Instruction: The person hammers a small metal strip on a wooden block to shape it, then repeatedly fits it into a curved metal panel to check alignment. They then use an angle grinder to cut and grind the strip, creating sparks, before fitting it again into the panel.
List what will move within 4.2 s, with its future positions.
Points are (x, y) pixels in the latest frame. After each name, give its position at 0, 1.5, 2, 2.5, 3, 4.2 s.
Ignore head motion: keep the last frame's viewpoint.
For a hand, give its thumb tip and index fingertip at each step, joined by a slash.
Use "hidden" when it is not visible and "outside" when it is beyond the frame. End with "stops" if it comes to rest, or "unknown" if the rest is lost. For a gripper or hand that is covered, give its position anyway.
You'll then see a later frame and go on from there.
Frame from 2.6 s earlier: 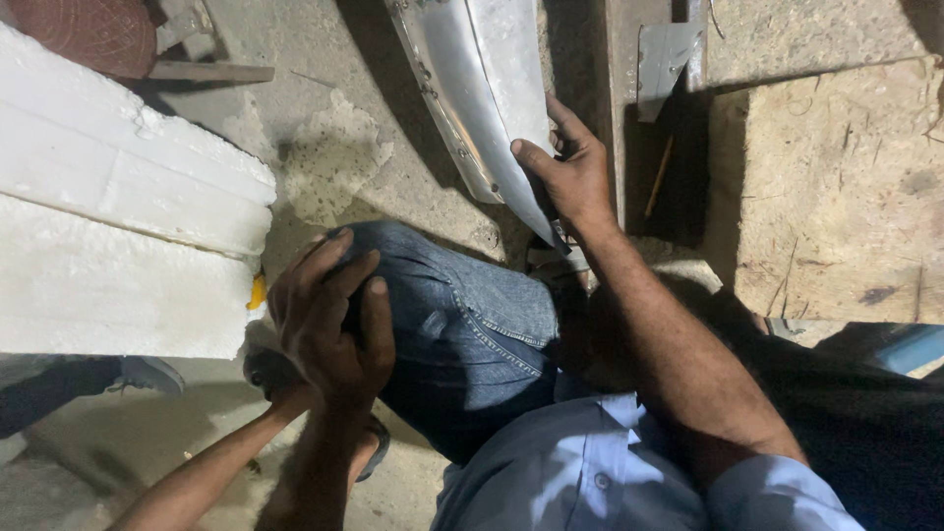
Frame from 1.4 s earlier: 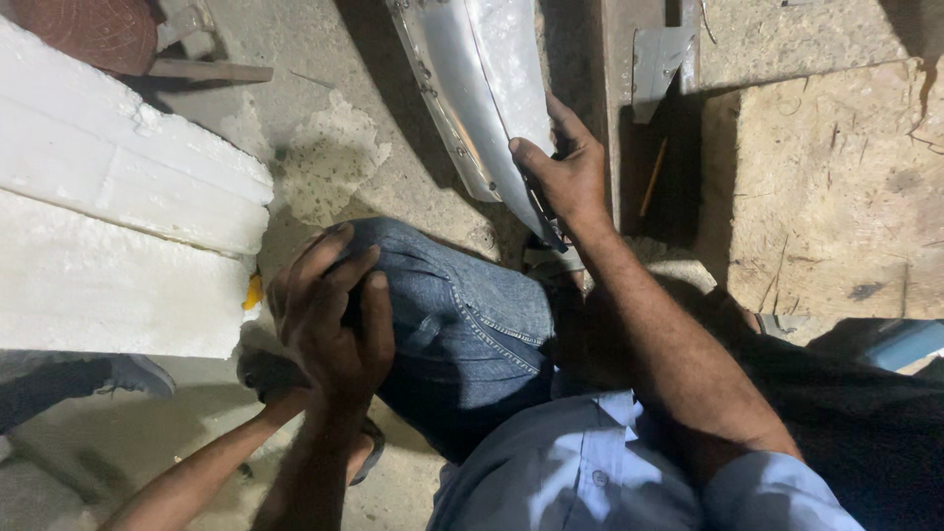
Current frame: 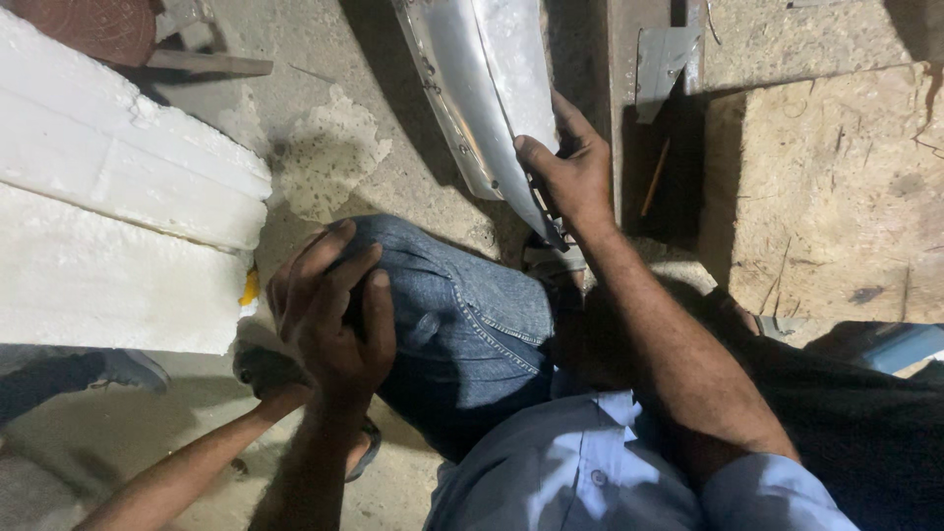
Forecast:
flat tapered metal strip: (519, 63) (522, 62) (518, 53) (510, 53) (515, 52) outside
left hand: (380, 274)/(375, 248) (378, 271)/(376, 248) (381, 271)/(374, 246) (379, 269)/(372, 246) (376, 270)/(373, 245) (385, 236)/(367, 208)
right hand: (518, 146)/(547, 91) (519, 143)/(546, 90) (517, 143)/(545, 88) (512, 143)/(541, 86) (516, 142)/(544, 86) (557, 70)/(600, 30)

